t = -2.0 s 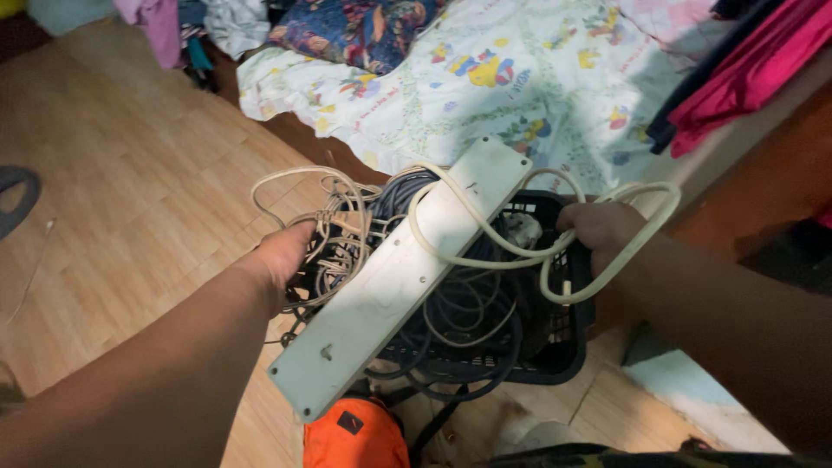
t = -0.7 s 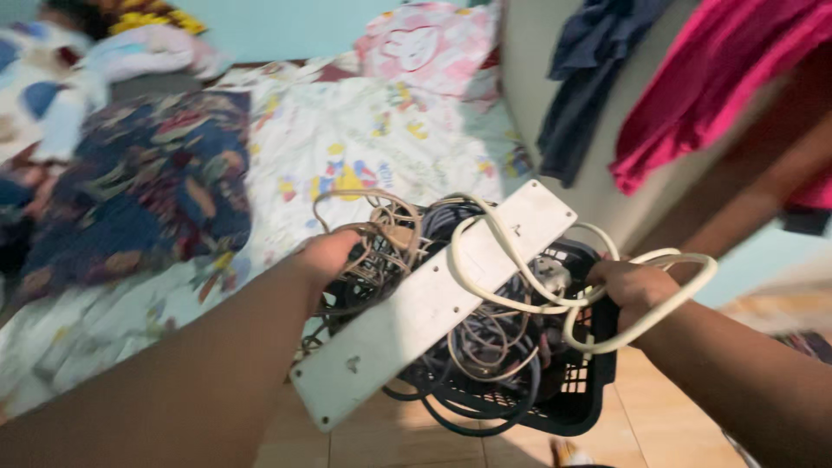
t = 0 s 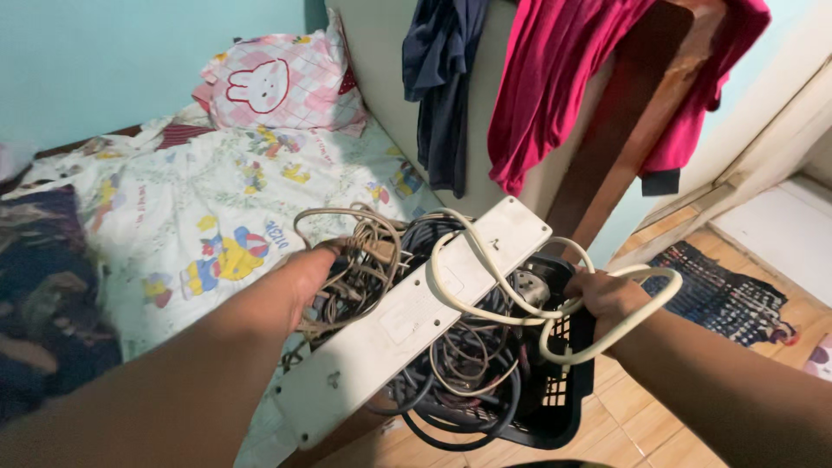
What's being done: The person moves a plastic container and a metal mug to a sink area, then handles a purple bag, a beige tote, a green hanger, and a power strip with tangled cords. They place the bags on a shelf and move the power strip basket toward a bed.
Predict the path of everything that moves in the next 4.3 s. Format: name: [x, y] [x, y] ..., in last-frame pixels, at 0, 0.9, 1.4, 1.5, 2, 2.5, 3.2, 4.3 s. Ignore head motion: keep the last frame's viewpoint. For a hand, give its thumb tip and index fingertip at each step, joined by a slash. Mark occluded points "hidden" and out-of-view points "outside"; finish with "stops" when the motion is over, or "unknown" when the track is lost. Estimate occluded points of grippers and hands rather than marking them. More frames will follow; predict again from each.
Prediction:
black basket with white power strip and tangled cords: [439, 328] [433, 232] [440, 208] [439, 213] [430, 222] [430, 222] [430, 222] hidden
left hand: [342, 243]/[355, 266] [414, 149]/[393, 168] [443, 140]/[418, 150] [444, 145]/[417, 155] [430, 185]/[426, 154] [477, 195]/[478, 159] [788, 306]/[817, 252] outside
right hand: [568, 281]/[568, 289] [529, 256]/[526, 262] [516, 236]/[510, 240] [511, 242]/[505, 247] [477, 263]/[479, 263] [493, 313]/[495, 308] outside outside

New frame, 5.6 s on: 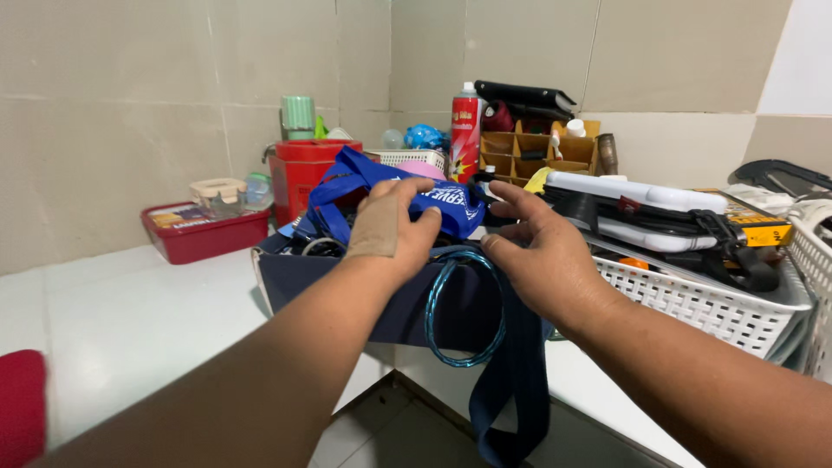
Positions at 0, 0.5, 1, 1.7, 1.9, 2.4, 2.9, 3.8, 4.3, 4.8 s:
blue tote bag with white lettering: [397, 195] [397, 209] [394, 208] [413, 197] [397, 200] [401, 214] [388, 193] [368, 170] [318, 162] [279, 187]
navy webbing strap: [517, 358] [517, 358] [517, 358] [517, 358] [517, 358] [517, 358] [517, 358] [484, 197] [477, 278] [495, 265]
navy Lucky Star box of cables: [390, 296] [390, 296] [390, 296] [390, 296] [390, 296] [399, 316] stops
left hand: [434, 213]/[425, 185] [404, 197]/[407, 184] [389, 191]/[391, 156] [428, 181]/[429, 159] [423, 193]/[417, 152] [370, 219]/[365, 208] [407, 201]/[420, 199] [384, 179]/[383, 193] [418, 231]/[426, 215] [424, 116]/[420, 73]
right hand: [486, 245]/[493, 187] [486, 242]/[498, 211] [489, 244]/[499, 229] [429, 217]/[478, 157] [444, 221]/[481, 169] [540, 268]/[553, 268] [456, 309]/[509, 274] [483, 75]/[499, 62] [459, 186]/[493, 169] [486, 176]/[516, 135]

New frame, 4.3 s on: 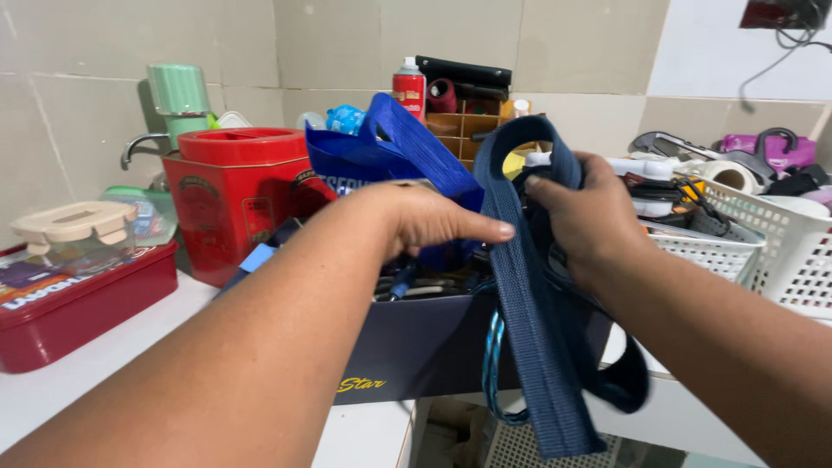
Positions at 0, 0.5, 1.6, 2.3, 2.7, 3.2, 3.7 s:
blue tote bag with white lettering: [390, 159] [359, 201] stops
navy webbing strap: [546, 279] [592, 264] [597, 256] [548, 262] [608, 244] [745, 225] outside
left hand: [519, 238]/[483, 216] [525, 93]/[481, 39] [492, 37]/[488, 94] [450, 66]/[483, 100] [617, 170]/[593, 211] [504, 98]/[518, 150] outside
right hand: [531, 178]/[552, 157] [598, 165]/[609, 117] [571, 225]/[551, 221] [485, 227]/[493, 225] [563, 162]/[557, 179] [726, 171]/[682, 192] [794, 192]/[759, 196]

